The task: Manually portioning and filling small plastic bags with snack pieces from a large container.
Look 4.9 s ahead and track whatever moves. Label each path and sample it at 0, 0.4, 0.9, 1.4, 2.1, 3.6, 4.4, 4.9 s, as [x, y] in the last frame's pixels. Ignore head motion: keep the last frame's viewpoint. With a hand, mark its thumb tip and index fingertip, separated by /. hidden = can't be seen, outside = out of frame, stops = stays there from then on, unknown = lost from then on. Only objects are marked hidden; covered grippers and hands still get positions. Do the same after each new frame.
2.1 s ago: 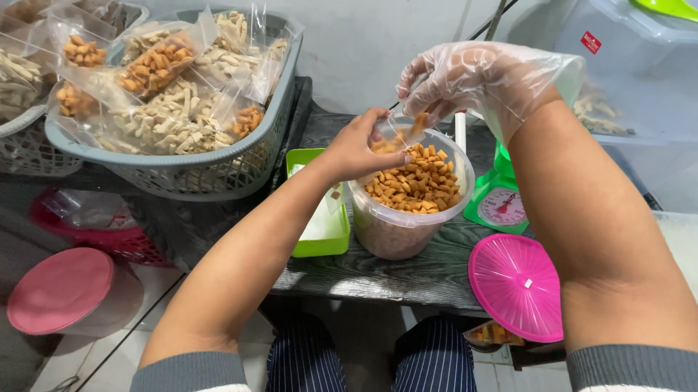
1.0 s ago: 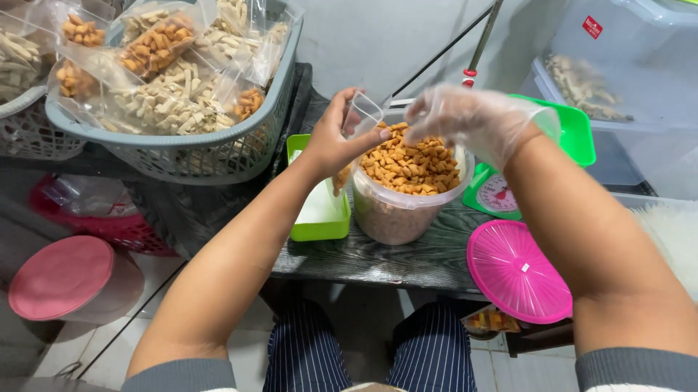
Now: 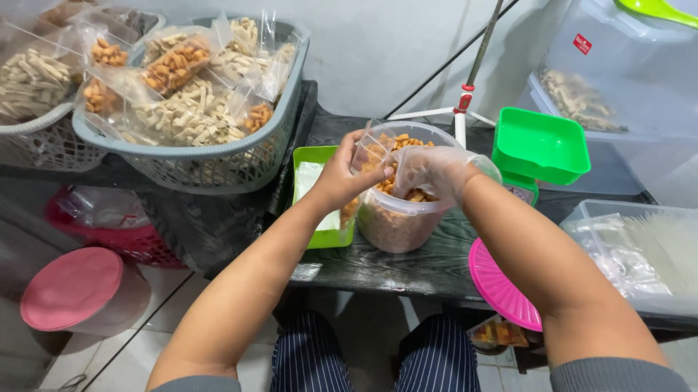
clear plastic bag of orange snacks: [361, 174] [366, 170] [378, 161] [376, 155] [373, 151] [359, 162] [371, 169] [382, 167]
handful of orange snack pieces: hidden [428, 148] [428, 112] [430, 116] [418, 111] hidden hidden hidden
left hand: [398, 174]/[375, 134] [398, 182]/[374, 136] [411, 172]/[382, 128] [412, 161]/[380, 121] [406, 161]/[377, 122] [391, 170]/[368, 127] [398, 179]/[373, 134] [408, 180]/[383, 136]
right hand: [411, 194]/[387, 179] [415, 162]/[406, 143] [409, 127]/[407, 109] [405, 116]/[400, 101] [397, 104]/[393, 93] [381, 200]/[388, 167] [379, 186]/[391, 169] [430, 133]/[428, 121]

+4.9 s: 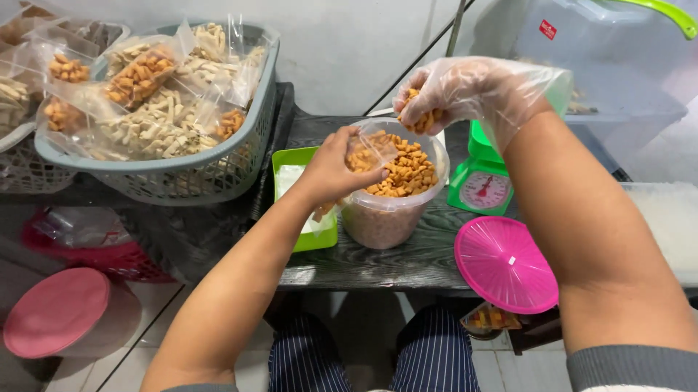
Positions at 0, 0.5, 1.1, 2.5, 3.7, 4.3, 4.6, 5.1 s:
clear plastic bag of orange snacks: [360, 163] [363, 164] [365, 159] [358, 148] [355, 136] [328, 212] [338, 263] [397, 291]
handful of orange snack pieces: [420, 112] [398, 115] [394, 113] hidden hidden hidden hidden hidden
left hand: [386, 174]/[359, 132] [393, 168]/[366, 128] [395, 163]/[363, 124] [392, 146]/[348, 104] [379, 166]/[338, 125] [338, 226]/[310, 174] [346, 236]/[341, 210] [379, 294]/[371, 264]
right hand: [405, 126]/[402, 114] [382, 127]/[379, 119] [379, 112]/[369, 104] [365, 134]/[367, 132] [378, 71]/[385, 95] [326, 161]/[341, 169] [340, 229]/[347, 188] [407, 249]/[409, 247]

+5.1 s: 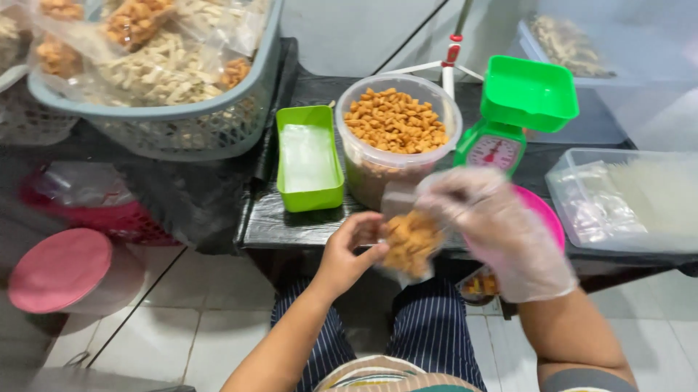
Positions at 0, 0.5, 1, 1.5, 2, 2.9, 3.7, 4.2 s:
clear plastic bag of orange snacks: [411, 237] [568, 46] [551, 91] [551, 91] [551, 91] [551, 91] [587, 31] [407, 280]
left hand: [389, 247]/[381, 218] [332, 303]/[334, 299] [335, 314]/[336, 309] [351, 314]/[355, 313] [348, 310]/[353, 309] [348, 310]/[352, 309] [350, 310]/[354, 310] [394, 260]/[392, 239]
right hand: [421, 198]/[423, 197] [646, 29]/[653, 20] [625, 101]/[635, 96] [481, 213]/[478, 209] [433, 211]/[430, 214] outside [643, 11]/[633, 40] [424, 249]/[422, 258]

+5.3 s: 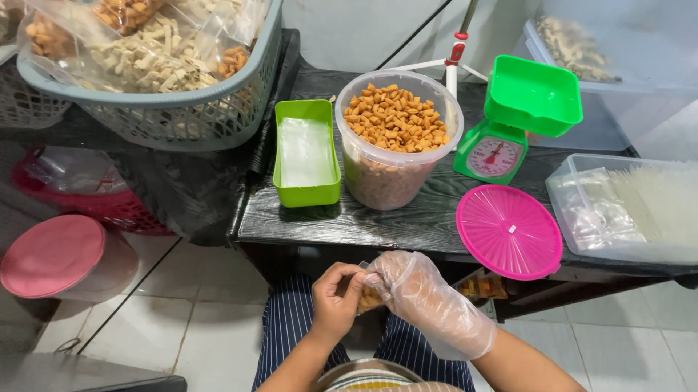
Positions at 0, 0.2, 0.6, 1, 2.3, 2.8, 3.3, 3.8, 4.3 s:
clear plastic bag of orange snacks: [369, 292] [364, 292] [353, 288] [346, 288] hidden [161, 16] stops
left hand: [364, 275]/[365, 276] [359, 274]/[361, 274] [344, 268]/[348, 271] [334, 267]/[339, 271] unknown
right hand: [366, 275]/[373, 279] [358, 276]/[383, 293] [364, 279]/[383, 294] [364, 284]/[382, 301] [406, 212]/[408, 222] [404, 210]/[405, 218] [399, 211]/[399, 214] stops

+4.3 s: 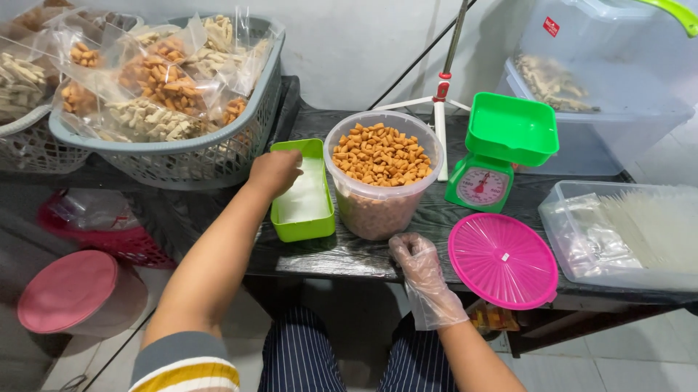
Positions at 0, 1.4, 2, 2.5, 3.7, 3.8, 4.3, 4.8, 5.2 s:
small empty clear plastic bag: hidden [483, 227] [468, 227] [341, 296] [317, 323] [317, 315] [346, 308] [332, 338] [338, 343]
left hand: [298, 172]/[299, 161] [451, 212]/[453, 206] [448, 223]/[448, 216] [331, 291]/[318, 298] [355, 344]/[357, 337] [355, 342]/[358, 336] [341, 333]/[352, 326] [378, 361]/[363, 311] [373, 374]/[366, 313]
right hand: [391, 240]/[391, 242] [390, 243]/[393, 239] [397, 252]/[396, 246] [432, 250]/[428, 251] [356, 338]/[346, 329] [354, 346]/[351, 343] [376, 318]/[363, 295] [367, 340]/[366, 326] [360, 339]/[376, 339]

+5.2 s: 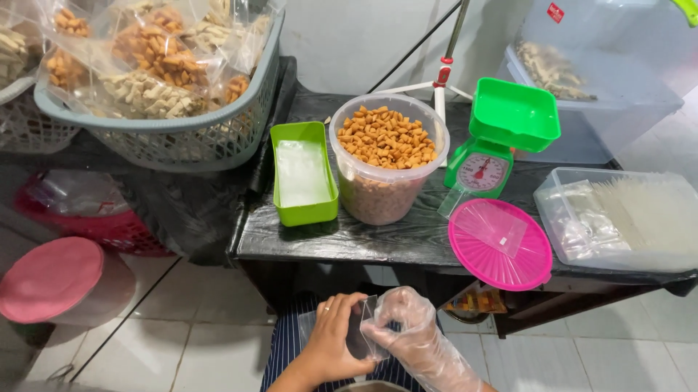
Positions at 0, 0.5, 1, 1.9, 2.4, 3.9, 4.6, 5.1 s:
small empty clear plastic bag: [340, 330] [331, 333] [330, 340] [332, 340] [332, 338] [317, 298] [302, 279] [326, 181]
left hand: [375, 359]/[367, 300] [369, 363]/[362, 306] [371, 368]/[367, 315] [378, 367]/[372, 317] [374, 363]/[367, 311] [338, 310]/[322, 263] [323, 288]/[308, 238] [354, 201]/[348, 131]
right hand: [363, 325]/[380, 324] [361, 342]/[362, 348] [363, 348]/[355, 345] [360, 346]/[357, 353] [357, 354]/[343, 337] [393, 145]/[395, 101] [356, 170]/[332, 147] [366, 167]/[357, 160]

